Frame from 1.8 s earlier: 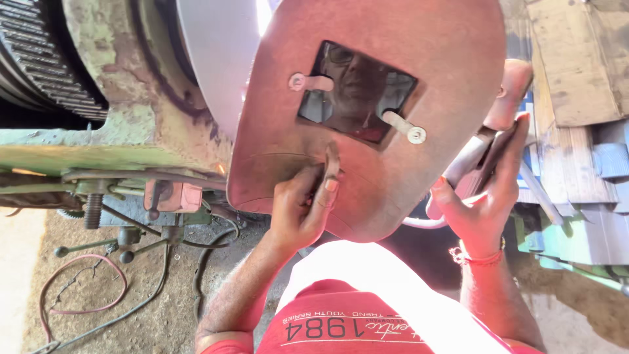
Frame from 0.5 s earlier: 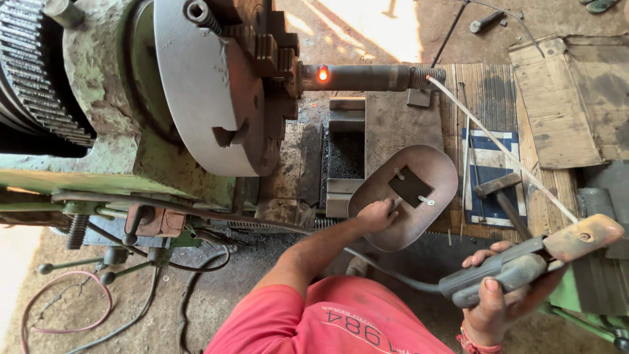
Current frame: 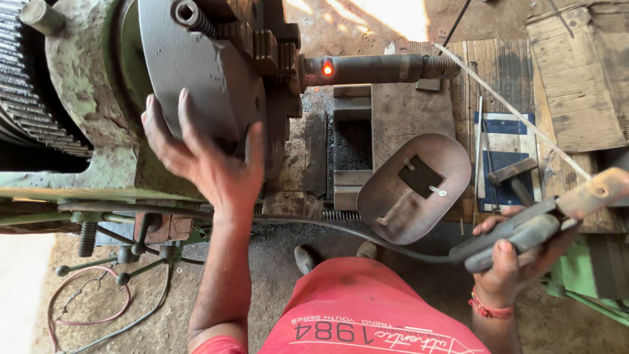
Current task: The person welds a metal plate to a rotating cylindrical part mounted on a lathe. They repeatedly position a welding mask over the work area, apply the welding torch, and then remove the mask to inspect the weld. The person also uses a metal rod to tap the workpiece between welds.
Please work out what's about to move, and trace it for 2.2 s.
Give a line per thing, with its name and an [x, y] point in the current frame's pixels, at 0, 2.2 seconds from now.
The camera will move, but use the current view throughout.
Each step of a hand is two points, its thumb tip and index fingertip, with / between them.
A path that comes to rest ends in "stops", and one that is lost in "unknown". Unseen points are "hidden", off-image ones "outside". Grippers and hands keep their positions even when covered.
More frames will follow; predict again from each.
grey welding electrode holder: [541, 224] [501, 195]
welding electrode: [513, 110] [459, 41]
round steel lathe chuck: [216, 69] [229, 101]
threaded steel shaft: [378, 69] [367, 85]
left hand: [251, 124]/[185, 103] [287, 73]/[287, 36]
right hand: [503, 247]/[577, 221] [465, 233]/[531, 170]

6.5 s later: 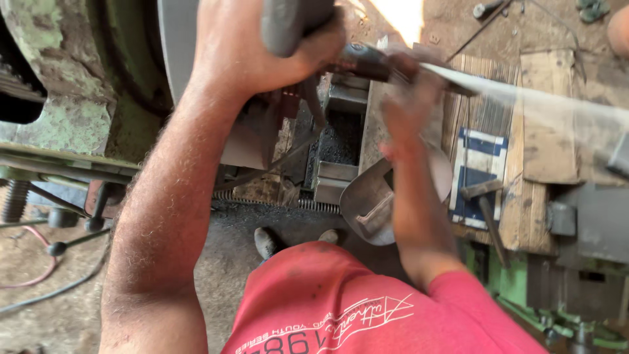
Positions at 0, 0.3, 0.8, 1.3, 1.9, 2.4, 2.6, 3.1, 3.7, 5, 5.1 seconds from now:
brown handheld welding mask: [385, 195] [385, 195] [385, 195] [385, 195] [385, 195] [402, 192] [399, 192] [388, 187] [385, 116] [352, 123] [364, 131]
grey welding electrode holder: [295, 20] [259, 26] [212, 21] [279, 2] [503, 204] [538, 323] [545, 294] [554, 263] [585, 286] [486, 216] [468, 243]
welding electrode: hidden hidden hidden hidden [523, 72] outside [570, 158] [519, 134] hidden hidden hidden
thin white metal rod: [521, 98] [533, 120] [481, 162] [469, 158] [469, 158] [469, 158] [469, 158] [469, 158] [469, 158] hidden hidden
round steel lathe chuck: [246, 108] [281, 45] [320, 36] [326, 83] [161, 143] stops
left hand: [330, 34]/[306, 13] [312, 55]/[280, 28] [279, 73]/[262, 42] [311, 49]/[273, 28] [415, 224]/[429, 186] [424, 216]/[429, 185] [407, 209]/[401, 179] [413, 184]/[388, 184] [379, 185]/[376, 167] [309, 226]/[306, 199] [317, 235]/[315, 206]
right hand: [425, 51]/[424, 62] [505, 109]/[511, 115] [471, 194]/[474, 191] [469, 163]/[472, 159] [412, 260]/[468, 179] [504, 320]/[555, 300] [495, 301]/[563, 284] [507, 294]/[589, 241] [628, 308]/[604, 270] [414, 233]/[522, 196] [410, 238]/[518, 195]

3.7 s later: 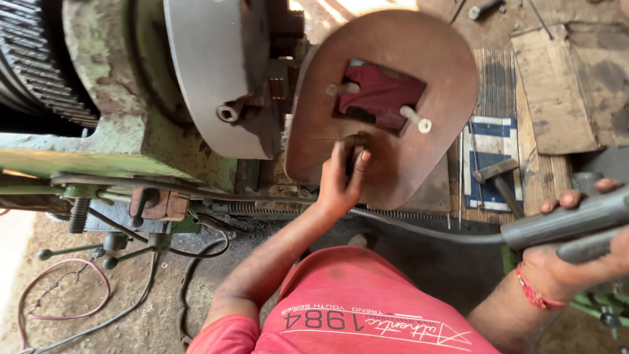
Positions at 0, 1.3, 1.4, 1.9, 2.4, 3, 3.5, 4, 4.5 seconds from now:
brown handheld welding mask: [378, 110] [345, 116] [357, 122] stops
grey welding electrode holder: [585, 224] [446, 151] [436, 178] [434, 185] [435, 183] stops
left hand: [365, 155]/[361, 140] [298, 181]/[293, 158] [306, 187]/[301, 163] [311, 191]/[307, 167] stops
right hand: [628, 236]/[602, 206] [391, 180]/[473, 128] [386, 183]/[471, 129] [381, 185]/[466, 128] [385, 190]/[472, 132] [386, 185]/[469, 131] [389, 189]/[474, 130] [382, 190]/[468, 129] [389, 187]/[473, 130]

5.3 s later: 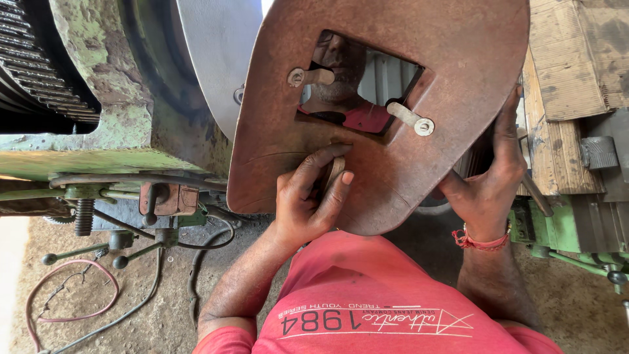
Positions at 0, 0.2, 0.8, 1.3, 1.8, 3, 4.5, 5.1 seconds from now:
brown handheld welding mask: [371, 104] [371, 105] [371, 106] [372, 106] [373, 106] [372, 111] [370, 114] [367, 116]
right hand: [422, 167]/[513, 96] [425, 168]/[513, 95] [419, 171]/[507, 97] [423, 166]/[510, 97] [416, 165]/[502, 96] [417, 159]/[487, 100] [417, 155]/[487, 99] [425, 154]/[501, 108]

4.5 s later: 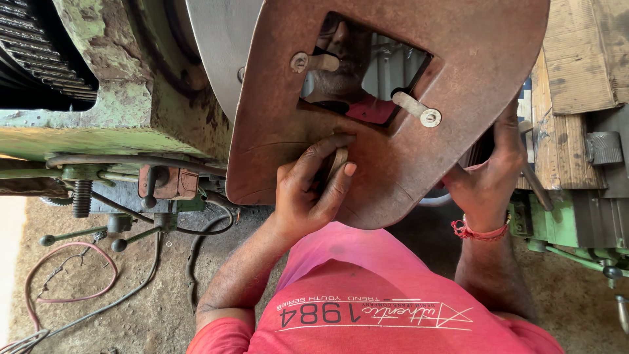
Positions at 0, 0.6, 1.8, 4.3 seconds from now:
brown handheld welding mask: [378, 96] [375, 99] [427, 145] [437, 134]
grey welding electrode holder: [480, 149] [480, 146] [573, 207] [555, 117]
welding electrode: hidden hidden [586, 100] [505, 22]
round steel lathe chuck: [220, 47] [220, 47] [220, 47] outside
threaded steel shaft: hidden hidden [392, 16] [413, 5]
left hand: [350, 165]/[344, 138] [345, 165]/[339, 140] [425, 153]/[424, 140] [337, 40]/[353, 22]
right hand: [423, 145]/[501, 86] [432, 145]/[515, 96] [552, 220]/[614, 206] [506, 160]/[590, 121]

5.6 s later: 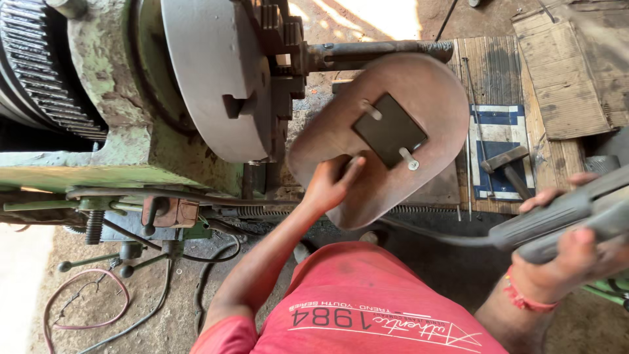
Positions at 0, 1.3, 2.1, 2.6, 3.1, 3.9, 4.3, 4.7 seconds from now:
brown handheld welding mask: [381, 138] [343, 134] [352, 134] stops
left hand: [362, 161]/[356, 168] [301, 200]/[307, 210] [311, 201]/[311, 213] [310, 200]/[323, 197] [311, 200]/[322, 197] [311, 200]/[316, 203] stops
right hand: [573, 223]/[617, 184] [400, 165]/[428, 136] [403, 166]/[423, 151] [402, 170]/[424, 151] [404, 168]/[426, 152] [404, 166]/[433, 141] [403, 169]/[436, 139] [409, 168]/[447, 138]

